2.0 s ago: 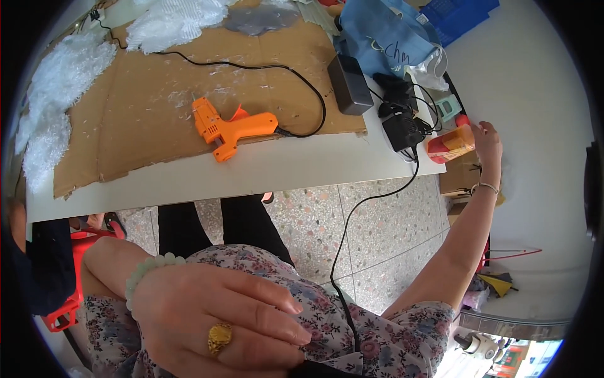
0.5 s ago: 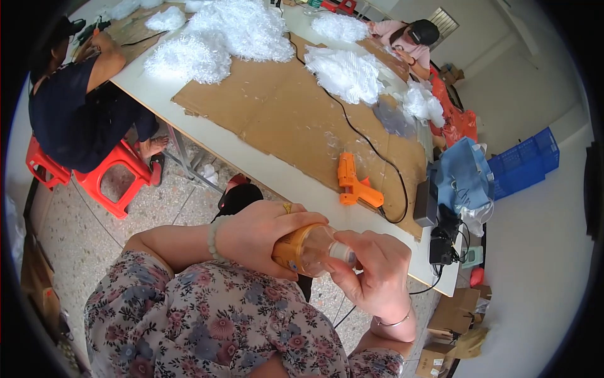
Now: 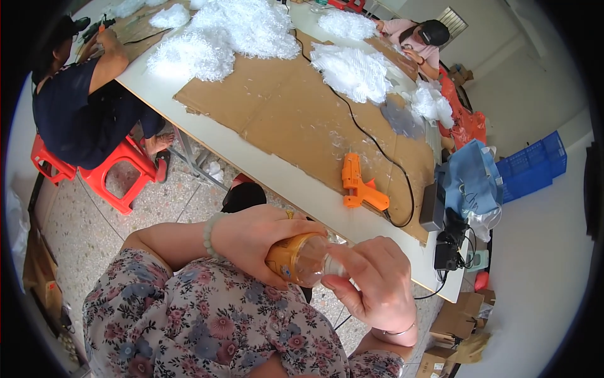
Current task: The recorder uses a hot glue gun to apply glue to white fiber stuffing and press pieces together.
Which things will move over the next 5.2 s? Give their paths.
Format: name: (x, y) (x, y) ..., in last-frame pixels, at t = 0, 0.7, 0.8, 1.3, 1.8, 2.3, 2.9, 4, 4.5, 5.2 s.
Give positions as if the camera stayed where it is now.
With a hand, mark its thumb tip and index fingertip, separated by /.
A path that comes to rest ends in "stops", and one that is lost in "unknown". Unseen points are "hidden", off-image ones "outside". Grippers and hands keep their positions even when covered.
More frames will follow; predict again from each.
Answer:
plastic tea bottle with orange label: (298, 259) (302, 264) (303, 263) (301, 283) (326, 314) outside hidden (311, 306) (307, 305) (341, 287)
white bottle cap: (337, 265) (349, 269) (351, 269) (376, 281) (404, 293) hidden hidden (365, 344) (354, 332) (386, 310)
left hand: (281, 289)/(321, 231) (285, 294)/(324, 239) (285, 293)/(325, 238) (271, 306)/(327, 262) (329, 282)/(390, 260) (399, 342)/outside unknown
right hand: (320, 280)/(335, 243) (333, 287)/(348, 254) (333, 287)/(346, 256) (370, 326)/(354, 330) (383, 313)/(393, 297) (386, 329)/(412, 304) (376, 363)/(405, 346) (347, 352)/(372, 333) (360, 343)/(352, 344) (356, 335)/(388, 299)

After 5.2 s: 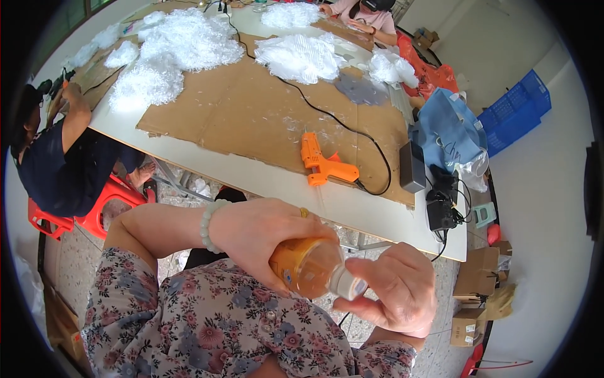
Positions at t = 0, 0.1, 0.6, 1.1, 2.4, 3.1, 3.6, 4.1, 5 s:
plastic tea bottle with orange label: (306, 266) (306, 271) (322, 243) (327, 243) (479, 238) (478, 234) (476, 228) stops
white bottle cap: (350, 283) (347, 286) (373, 247) (377, 251) (504, 232) (505, 227) (500, 220) stops
left hand: (290, 288)/(336, 232) (285, 296)/(335, 244) (303, 279)/(343, 221) (312, 269)/(350, 212) (303, 366)/(308, 373) (362, 319)/(353, 328) (308, 341)/(308, 344) (254, 329)/(271, 331) (348, 340)/(362, 341)
right hand: (327, 316)/(355, 271) (329, 311)/(356, 270) (344, 268)/(377, 235) (359, 265)/(383, 242) (501, 225)/(507, 231) (501, 217)/(510, 222) (436, 187)/(441, 177) (368, 158)/(370, 151) (415, 202)/(416, 197)

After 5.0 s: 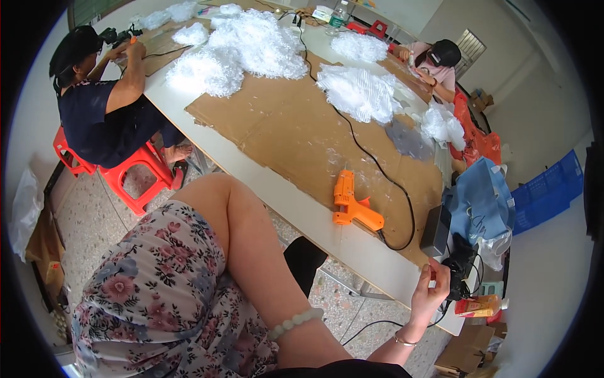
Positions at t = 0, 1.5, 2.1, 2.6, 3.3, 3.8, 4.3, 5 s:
right hand: (428, 268)/(431, 262) (429, 305)/(433, 296) (395, 314)/(395, 309) (378, 318)/(378, 315) (373, 305)/(372, 302) (385, 296)/(386, 291) (386, 287)/(387, 283) (380, 286)/(382, 281)

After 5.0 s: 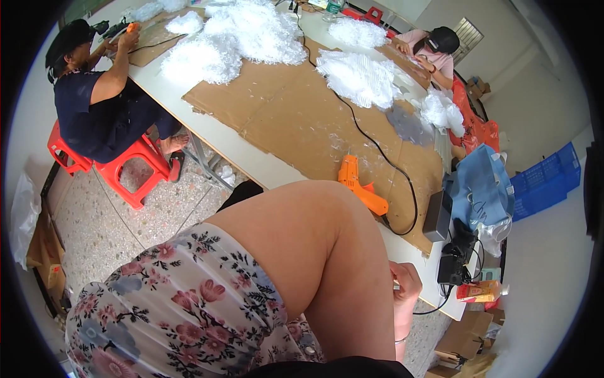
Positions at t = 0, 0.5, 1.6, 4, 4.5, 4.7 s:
white fluffy wing-shaped fabric piece: hidden hidden hidden (310, 100) (284, 136) (301, 141)
left hand: (344, 370)/(349, 368) (329, 361)/(336, 360) (260, 175)/(270, 162) (277, 90)/(285, 84) (251, 133)/(262, 121) (293, 148)/(296, 138)
right hand: (385, 269)/(387, 264) (393, 269)/(394, 264) (379, 91)/(383, 88) (343, 118)/(346, 110) (371, 207)/(366, 179) (369, 203)/(363, 179)

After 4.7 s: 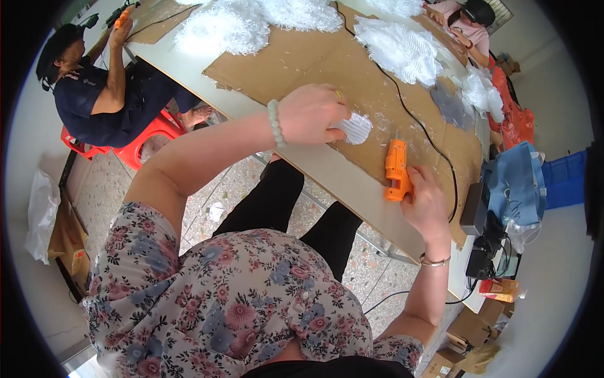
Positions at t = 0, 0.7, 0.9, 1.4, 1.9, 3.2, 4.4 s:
orange hot glue gun: (399, 176) (457, 186) (441, 154) (411, 132) (408, 132) (470, 191) (475, 190)
white fluffy wing-shaped fabric piece: (347, 125) (369, 130) (373, 141) (359, 135) (355, 135) (366, 147) (366, 147)
left hand: (339, 132)/(342, 121) (383, 166)/(388, 160) (367, 140)/(365, 132) (350, 185)/(359, 175) (351, 183)/(367, 174) (443, 100)/(440, 97) (447, 101)/(448, 101)
right hand: (414, 194)/(410, 168) (438, 193)/(443, 170) (423, 161)/(424, 142) (397, 137)/(395, 125) (393, 137)/(390, 125) (456, 195)/(461, 177) (463, 189)/(464, 178)

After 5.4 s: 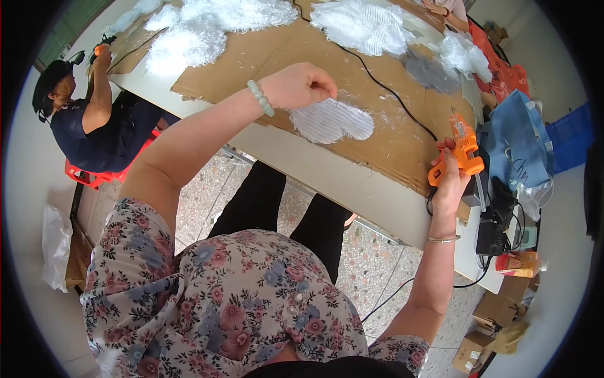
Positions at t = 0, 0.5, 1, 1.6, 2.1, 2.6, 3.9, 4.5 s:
orange hot glue gun: (462, 151) (460, 149) (399, 102) (392, 105) (396, 105) (411, 105) (392, 106) (417, 100)
thin clear plastic insert: (347, 109) (353, 117) (351, 116) (335, 102) (337, 104) (341, 106) hidden hidden
left hand: (327, 93)/(333, 95) (339, 101)/(342, 106) (339, 104)/(343, 107) (306, 94)/(320, 83) (307, 97)/(326, 80) (307, 95)/(323, 81) (306, 101)/(325, 85) (319, 155)/(327, 133)
right hand: (447, 150)/(449, 138) (446, 149)/(447, 136) (383, 110)/(378, 100) (376, 112)/(371, 103) (379, 113)/(376, 102) (392, 111)/(390, 98) (376, 114)/(373, 103) (400, 111)/(396, 95)

